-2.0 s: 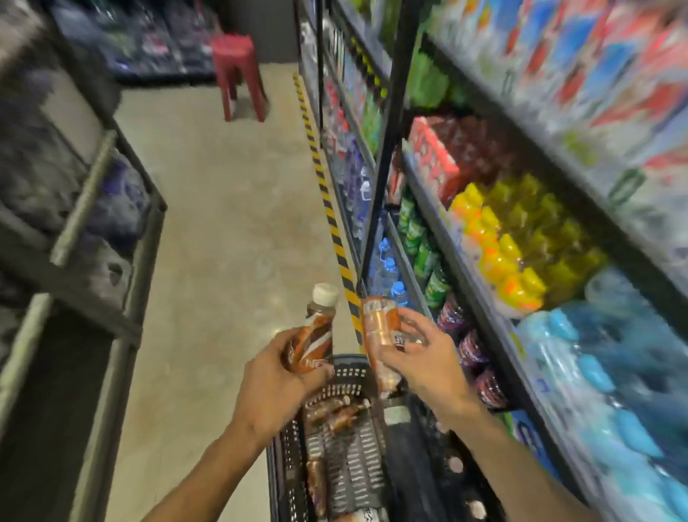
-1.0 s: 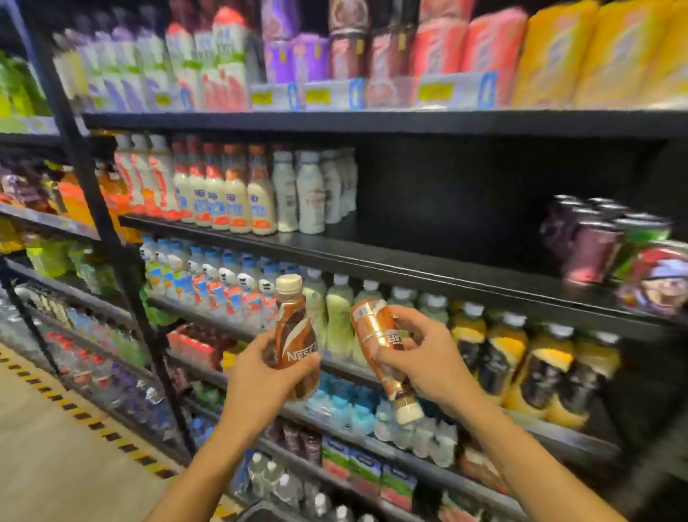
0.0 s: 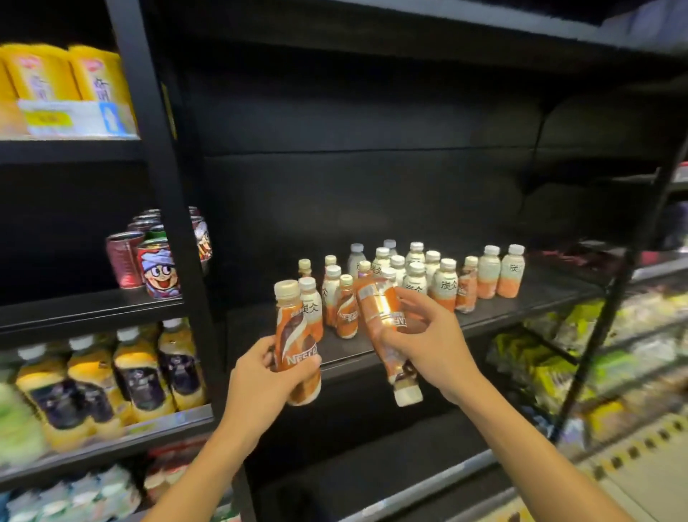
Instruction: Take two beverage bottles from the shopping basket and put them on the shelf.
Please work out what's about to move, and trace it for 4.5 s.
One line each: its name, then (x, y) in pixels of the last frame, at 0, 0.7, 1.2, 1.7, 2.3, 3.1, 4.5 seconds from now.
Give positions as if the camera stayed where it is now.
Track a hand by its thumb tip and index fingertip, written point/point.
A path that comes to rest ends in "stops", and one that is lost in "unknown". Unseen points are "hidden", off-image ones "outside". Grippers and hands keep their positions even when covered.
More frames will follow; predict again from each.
brown Nescafe coffee bottle: (297, 343) (278, 325) (271, 325) stops
brown Nescafe coffee bottle: (387, 337) (353, 314) (347, 310) (340, 319) (324, 317) (321, 309) (314, 336)
left hand: (318, 363)/(297, 342) (296, 338)/(275, 323) (292, 340)/(252, 321) (333, 336)/(324, 300) (326, 333)/(304, 320) (327, 331)/(301, 320) outside
right hand: (377, 333)/(392, 285) (349, 319)/(354, 287) (340, 315)/(344, 288) (331, 313)/(329, 308) (355, 357)/(352, 342) (357, 359)/(355, 351) (102, 492)/(109, 438)

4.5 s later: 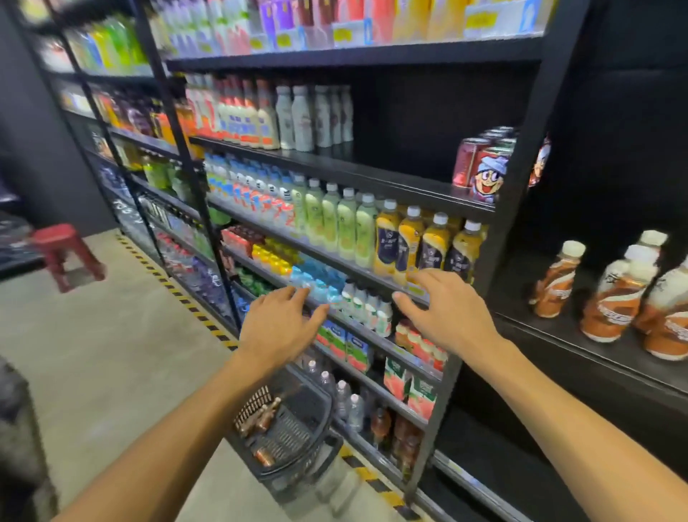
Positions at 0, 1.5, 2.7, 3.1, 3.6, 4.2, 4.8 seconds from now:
brown Nescafe coffee bottle: hidden (248, 410) (248, 410) (252, 410) (251, 400) (214, 317) (177, 196)
brown Nescafe coffee bottle: hidden (259, 404) (259, 404) (261, 409) (265, 392) (233, 309) (212, 182)
left hand: (326, 305)/(305, 288) (194, 317)/(185, 311) (252, 428)/(245, 418) (250, 426)/(246, 418) (260, 416)/(251, 412) (227, 335)/(215, 327) (195, 218)/(181, 206)
right hand: (395, 290)/(408, 269) (230, 302)/(243, 295) (263, 417)/(274, 406) (260, 416)/(272, 414) (265, 407)/(273, 399) (238, 329)/(242, 316) (218, 205)/(227, 189)

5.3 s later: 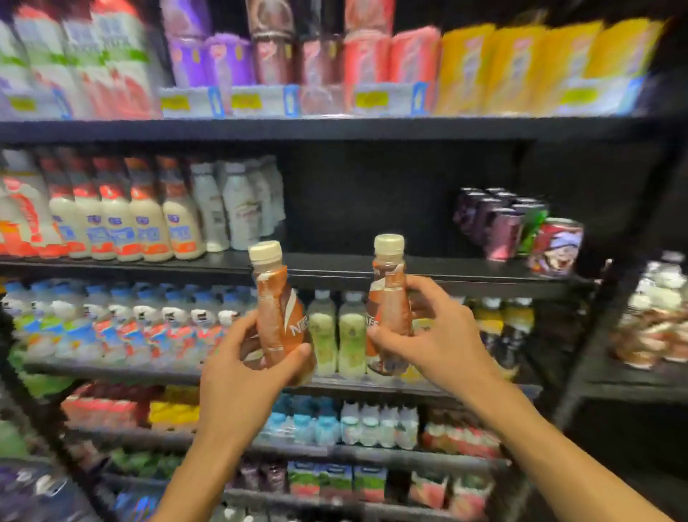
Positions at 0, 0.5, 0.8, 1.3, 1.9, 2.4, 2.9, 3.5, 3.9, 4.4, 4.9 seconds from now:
brown Nescafe coffee bottle: (279, 312) (687, 394) outside outside (634, 341) (616, 339) (593, 327) (589, 325) (589, 325) (589, 325) hidden
brown Nescafe coffee bottle: (388, 307) outside outside outside outside outside (654, 328) (650, 328) (650, 328) (650, 328) hidden
left hand: (305, 355)/(281, 319) outside/(666, 383) outside outside (663, 369)/(612, 336) (643, 364)/(597, 333) (619, 351)/(580, 323) (646, 331)/(584, 316) outside/(656, 347) (668, 517)/(571, 485) outside
right hand: (369, 335)/(388, 287) outside outside outside outside (678, 361)/outside (644, 347)/(653, 320) (687, 337)/(683, 322) outside outside/(678, 395) outside/(477, 516)

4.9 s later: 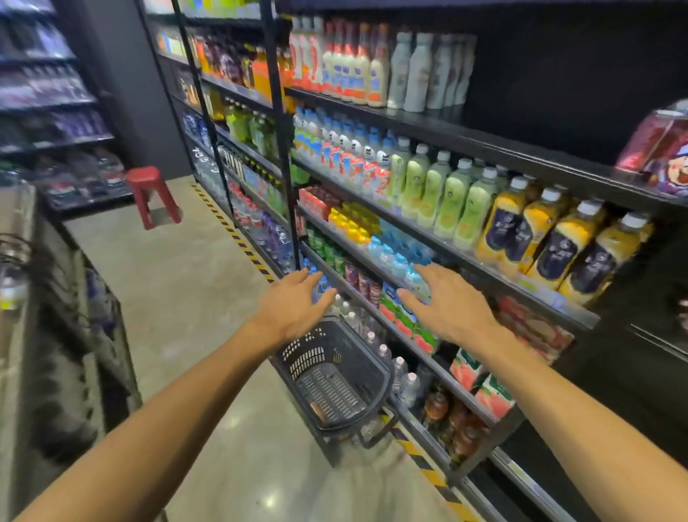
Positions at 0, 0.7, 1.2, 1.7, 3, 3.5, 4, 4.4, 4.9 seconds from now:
orange and purple coffee bottle: (318, 411) (318, 411) (318, 411) hidden (322, 423) (319, 386) (311, 343) (304, 275) (295, 159)
white and orange Tanbing bottle: hidden (349, 418) (349, 418) (349, 418) (344, 414) (338, 388) (332, 341) (325, 276) (330, 165)
left hand: (333, 288)/(318, 270) (315, 254)/(300, 244) (308, 276)/(296, 268) (314, 347)/(306, 336) (318, 422)/(324, 408) (322, 390)/(316, 386) (316, 343)/(312, 343) (310, 277)/(303, 277) (302, 167)/(294, 166)
right hand: (400, 288)/(417, 261) (352, 251)/(359, 235) (341, 270)/(347, 260) (341, 341)/(345, 330) (357, 423)/(348, 412) (342, 398)/(345, 387) (333, 348)/(339, 338) (325, 285)/(332, 270) (327, 168)/(337, 150)

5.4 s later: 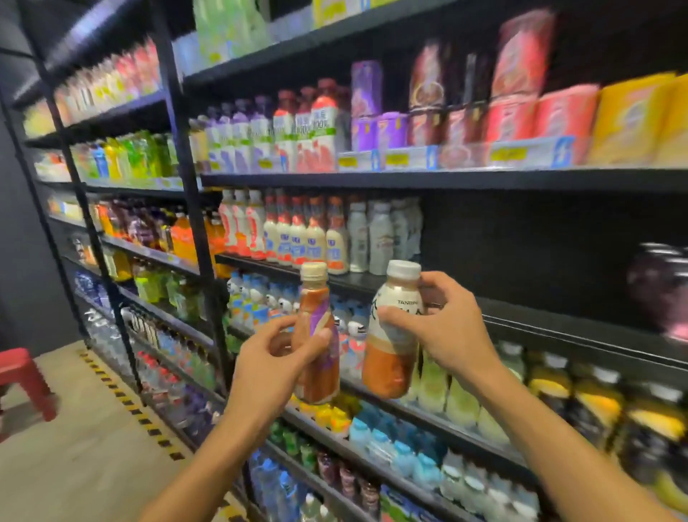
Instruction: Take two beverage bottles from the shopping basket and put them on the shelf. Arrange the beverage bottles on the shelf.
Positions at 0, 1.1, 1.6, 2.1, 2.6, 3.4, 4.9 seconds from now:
orange and purple coffee bottle: (315, 335) hidden outside outside outside outside outside
white and orange Tanbing bottle: (393, 330) hidden hidden outside outside outside outside

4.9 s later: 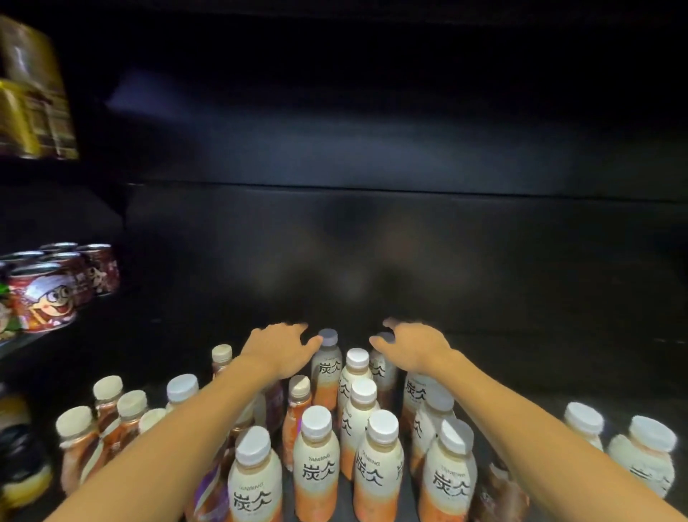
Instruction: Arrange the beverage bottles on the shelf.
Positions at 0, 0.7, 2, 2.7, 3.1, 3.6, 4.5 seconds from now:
white and orange Tanbing bottle: (327, 368) (328, 365) (345, 356) (349, 332) stops
white and orange Tanbing bottle: (384, 368) (377, 362) (373, 348) (373, 342) stops
white and orange Tanbing bottle: (416, 396) (416, 396) (416, 396) (416, 388) (407, 384) (386, 378) (380, 378)
left hand: (321, 334)/(306, 320) (329, 345)/(331, 331) (361, 332)/(350, 318) (365, 374)/(369, 358) (357, 365)/(358, 345) (348, 360)/(356, 339) (351, 361)/(359, 339)
right hand: (373, 334)/(382, 323) (370, 349)/(374, 330) (382, 328)/(399, 315) (409, 367)/(422, 357) (399, 361)/(408, 347) (377, 356)/(384, 341) (372, 358)/(379, 341)

